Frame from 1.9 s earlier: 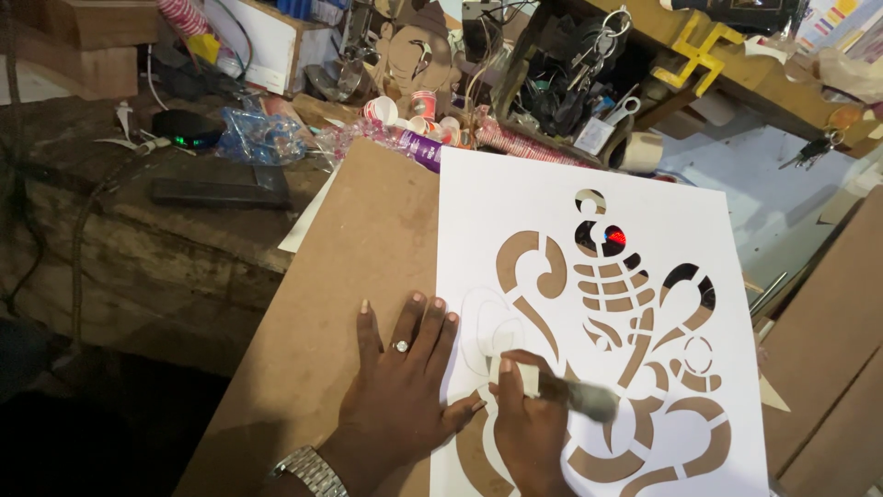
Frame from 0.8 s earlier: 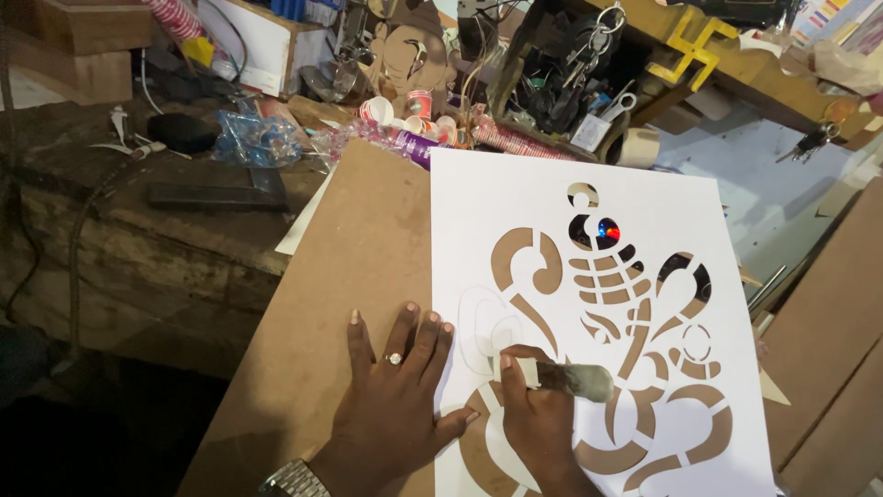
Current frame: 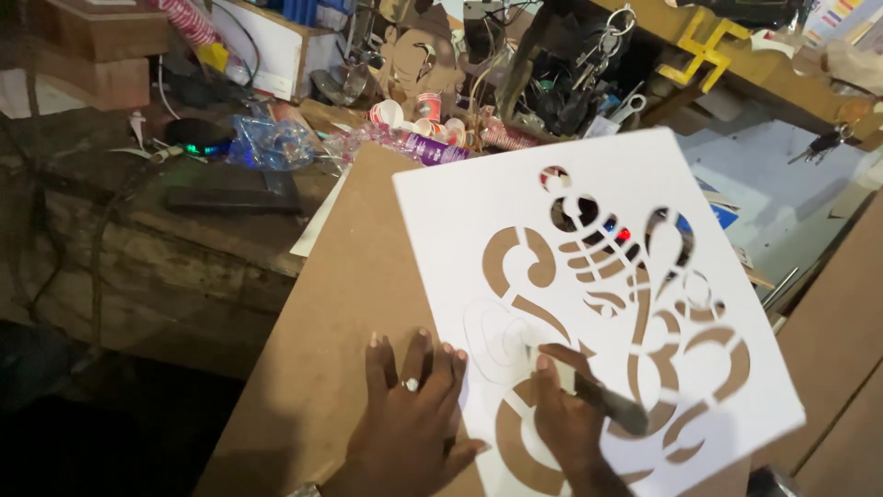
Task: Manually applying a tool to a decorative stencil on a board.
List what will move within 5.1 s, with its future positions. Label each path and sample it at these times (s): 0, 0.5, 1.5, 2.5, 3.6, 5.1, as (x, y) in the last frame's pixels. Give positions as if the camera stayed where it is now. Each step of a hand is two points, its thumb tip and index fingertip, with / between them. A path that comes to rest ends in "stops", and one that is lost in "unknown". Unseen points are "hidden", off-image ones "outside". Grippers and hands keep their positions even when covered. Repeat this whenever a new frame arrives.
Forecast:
white paper stencil with cut-out design: (597, 320) (580, 305) (577, 309) (580, 314) (584, 312) (549, 289)
craft knife with taped grip: (588, 389) (572, 396) (571, 385) (568, 378) (574, 386) (624, 412)
left hand: (483, 449)/(453, 354) (492, 458)/(465, 374) (489, 452)/(464, 379) (492, 453)/(464, 379) (495, 457)/(463, 381) (503, 468)/(479, 403)
right hand: (544, 362)/(545, 352) (521, 378)/(517, 377) (524, 376)/(520, 378) (520, 374)/(518, 375) (520, 378)/(518, 376) (578, 372)/(581, 361)

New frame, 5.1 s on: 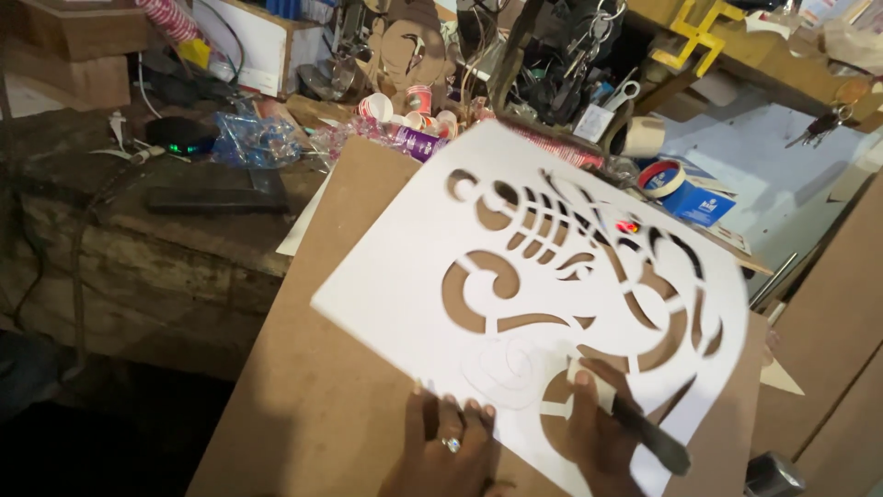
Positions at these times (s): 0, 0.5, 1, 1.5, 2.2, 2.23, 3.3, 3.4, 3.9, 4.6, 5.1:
white paper stencil with cut-out design: (552, 293) (529, 296) (530, 288) stops
craft knife with taped grip: (628, 417) (671, 385) (582, 423) (574, 407) (597, 423) (595, 423) (579, 409) (578, 410) (597, 400) (584, 384) (581, 377)
left hand: (506, 473)/(481, 408) (491, 449)/(482, 380) (496, 445)/(480, 368) stops
right hand: (581, 376)/(584, 365) (614, 349)/(612, 343) (530, 399)/(526, 398) (521, 399)/(521, 401) (545, 397)/(542, 398) (544, 397)/(540, 398) (525, 405)/(527, 407) (524, 406)/(526, 408) (541, 379)/(535, 379) (533, 363)/(522, 377) (527, 360)/(518, 382)

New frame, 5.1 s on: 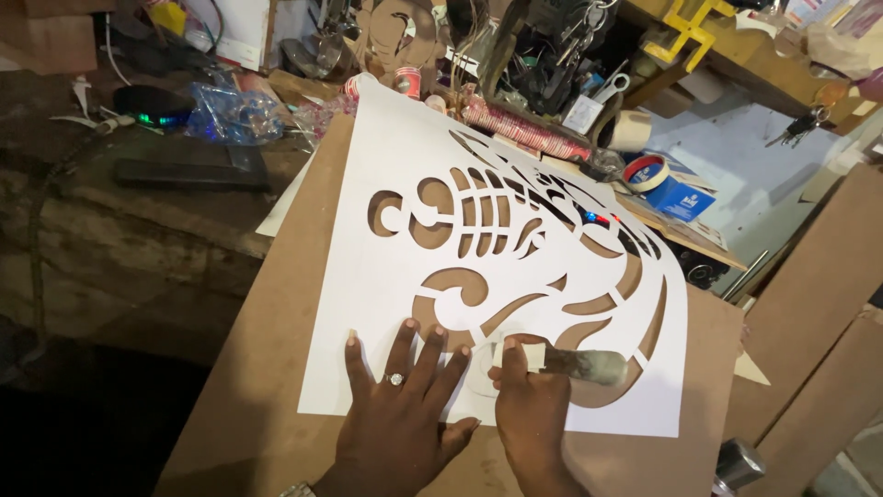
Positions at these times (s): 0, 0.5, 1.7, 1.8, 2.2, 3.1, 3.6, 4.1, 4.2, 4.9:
right hand: (508, 343)/(498, 364) (504, 346)/(497, 355) (497, 368)/(497, 364) (498, 368)/(496, 364) (505, 373)/(504, 373) (515, 343)/(507, 345) (514, 344)/(506, 347) (506, 344)/(496, 354) (505, 345)/(495, 355) (494, 353)/(491, 356)

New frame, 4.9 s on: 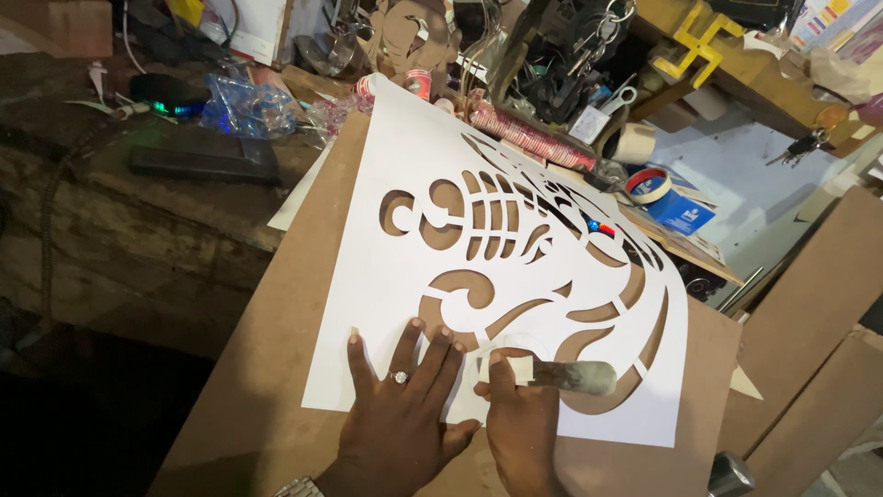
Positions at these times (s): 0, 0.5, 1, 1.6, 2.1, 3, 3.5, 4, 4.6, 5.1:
white paper stencil with cut-out design: (515, 275) (516, 274) (517, 275) (544, 292) (545, 291) (541, 295) (541, 294) (542, 295) stops
craft knife with taped grip: (548, 373) (543, 372) (537, 375) (552, 357) (529, 341) (518, 336) (514, 341) (507, 347) (554, 350) (536, 348)
left hand: (474, 430)/(454, 348) (472, 428)/(451, 349) (474, 429)/(454, 347) (437, 389)/(459, 309) (435, 387)/(455, 299) (434, 391)/(454, 303) (433, 389)/(455, 303) (432, 388)/(455, 302) (436, 386)/(457, 302) (439, 386)/(455, 303)
right hand: (496, 357)/(492, 360) (489, 361)/(485, 365) (483, 371)/(483, 376) (490, 356)/(488, 349) (479, 329)/(473, 331) (467, 334)/(465, 335) (464, 343)/(464, 344) (464, 355)/(462, 352) (501, 338)/(499, 337) (483, 346)/(486, 347)

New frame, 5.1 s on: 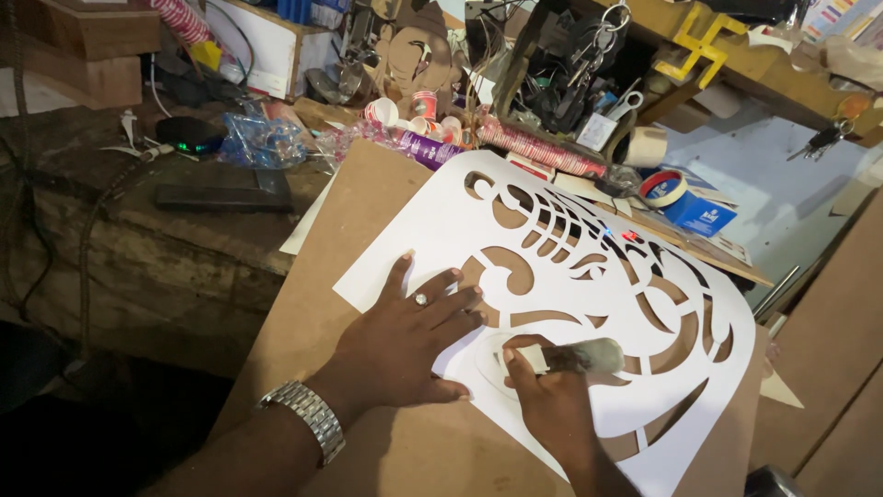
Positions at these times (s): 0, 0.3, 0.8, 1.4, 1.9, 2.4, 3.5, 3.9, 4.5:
white paper stencil with cut-out design: (564, 301) (563, 300) (567, 298) (570, 299) (569, 297) (569, 296) (548, 291) stops
craft knife with taped grip: (560, 358) (568, 359) (573, 374) (610, 383) (613, 382) (615, 380) (617, 382) (575, 418) (570, 415)
left hand: (463, 399)/(474, 318) (465, 394)/(475, 323) (484, 375)/(483, 347) (488, 393)/(495, 368) (488, 383)/(493, 358) (491, 371)/(491, 352) (504, 472)/(488, 402) (491, 464)/(484, 405) (493, 461)/(487, 402)
right hand: (507, 359)/(510, 360) (510, 356)/(506, 354) (515, 367)/(513, 360) (553, 368)/(544, 363) (559, 367)/(551, 360) (560, 367)/(554, 358) (562, 358)/(565, 347) (521, 398)/(518, 398) (517, 397)/(516, 396)

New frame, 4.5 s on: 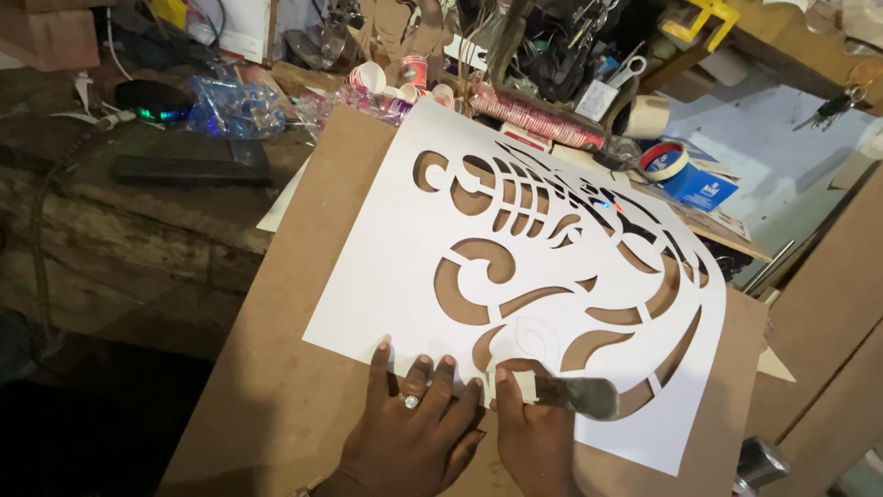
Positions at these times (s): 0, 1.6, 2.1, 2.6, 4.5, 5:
white paper stencil with cut-out design: (537, 271) (546, 214) (541, 205) (539, 207) (581, 210) (564, 229)
craft knife with taped grip: (552, 391) (582, 292) (583, 301) (584, 310) hidden hidden
left hand: (474, 439)/(469, 381) (456, 286)/(491, 218) (457, 286)/(489, 213) (455, 285)/(493, 212) (484, 280)/(502, 208) (426, 249)/(467, 156)
right hand: (499, 374)/(498, 373) (517, 288)/(523, 283) unknown

